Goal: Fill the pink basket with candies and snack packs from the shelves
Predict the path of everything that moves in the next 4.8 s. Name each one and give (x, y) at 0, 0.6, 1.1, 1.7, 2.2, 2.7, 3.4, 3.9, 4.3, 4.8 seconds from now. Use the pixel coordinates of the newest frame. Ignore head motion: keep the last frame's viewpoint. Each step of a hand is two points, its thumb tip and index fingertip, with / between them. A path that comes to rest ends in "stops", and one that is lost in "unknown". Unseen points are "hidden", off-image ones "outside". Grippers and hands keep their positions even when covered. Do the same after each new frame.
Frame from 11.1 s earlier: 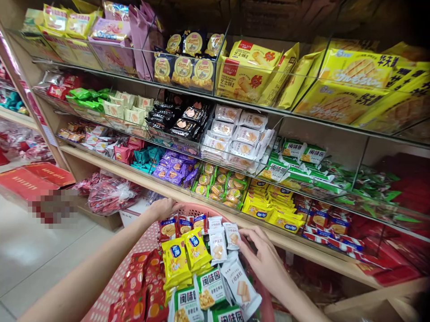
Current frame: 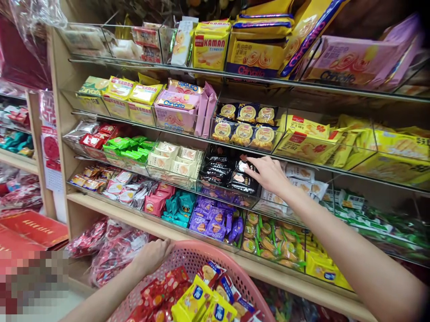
pink plastic basket: (191, 293) (192, 290) (193, 293) (191, 299) (190, 311) outside outside outside stops
black wafer pack: (245, 167) (256, 160) (246, 169) (247, 170) (247, 173) (250, 172) (193, 266) (145, 321) outside outside
right hand: (246, 167)/(246, 161) (252, 162)/(254, 160) (243, 179)/(246, 182) (240, 182)/(243, 180) (240, 182)/(244, 178) (243, 184)/(244, 167) (193, 284)/(184, 263) outside/(143, 316) outside outside

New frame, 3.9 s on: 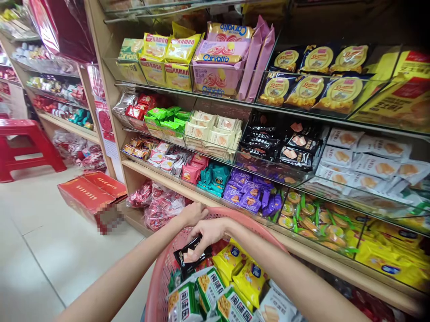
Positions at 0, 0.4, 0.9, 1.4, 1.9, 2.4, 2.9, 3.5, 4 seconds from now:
pink plastic basket: (222, 276) (222, 276) (222, 277) (223, 278) (222, 276) (222, 268) (222, 254) (224, 250) (224, 250)
black wafer pack: (191, 257) (185, 261) (188, 261) (185, 264) (181, 269) (177, 279) (195, 262) stops
right hand: (194, 261)/(190, 253) (191, 267)/(185, 259) (190, 262)/(185, 257) (184, 265)/(174, 259) (183, 257)/(168, 265) (179, 267)/(168, 273) (223, 197)/(216, 198) (264, 128)/(261, 123) (263, 127)/(260, 122)

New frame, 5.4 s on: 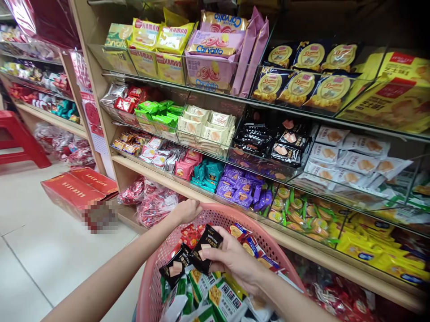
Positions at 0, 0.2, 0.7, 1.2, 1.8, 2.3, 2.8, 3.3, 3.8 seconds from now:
pink plastic basket: (218, 273) (219, 271) (218, 268) (218, 256) (216, 247) (217, 243) (218, 244) (217, 245) (216, 250)
black wafer pack: (206, 248) (195, 253) (175, 267) (186, 258) stops
black wafer pack: hidden hidden hidden (257, 125) (257, 125) (257, 125) (257, 125) (257, 127) (263, 115)
right hand: (204, 252)/(205, 230) (193, 251)/(197, 244) (175, 266)/(184, 256) (215, 188)/(215, 182) (270, 136)/(268, 130) (263, 133)/(263, 127) (260, 128)/(257, 127) (254, 135)/(254, 129) (265, 123)/(264, 114)

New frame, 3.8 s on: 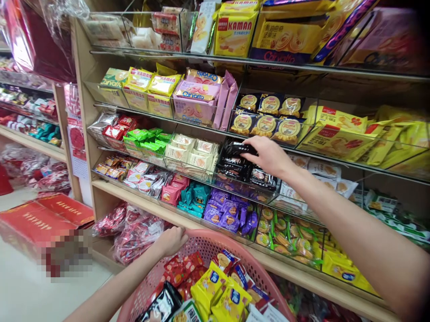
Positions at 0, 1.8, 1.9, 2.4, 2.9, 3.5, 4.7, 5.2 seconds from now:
pink plastic basket: (205, 286) hidden (205, 314) (204, 310) (200, 296) (205, 292) (208, 313) (207, 312)
black wafer pack: (240, 148) (183, 273) (183, 273) (180, 282) stops
black wafer pack: hidden (234, 160) (234, 160) (234, 160) (234, 160) (232, 162) (215, 223) (204, 247)
right hand: (243, 154)/(241, 146) (186, 278)/(187, 276) (184, 277)/(187, 276) (186, 284)/(189, 279) (191, 257)/(193, 255) (231, 171)/(231, 160) (224, 220)/(220, 225) (205, 246)/(205, 244)

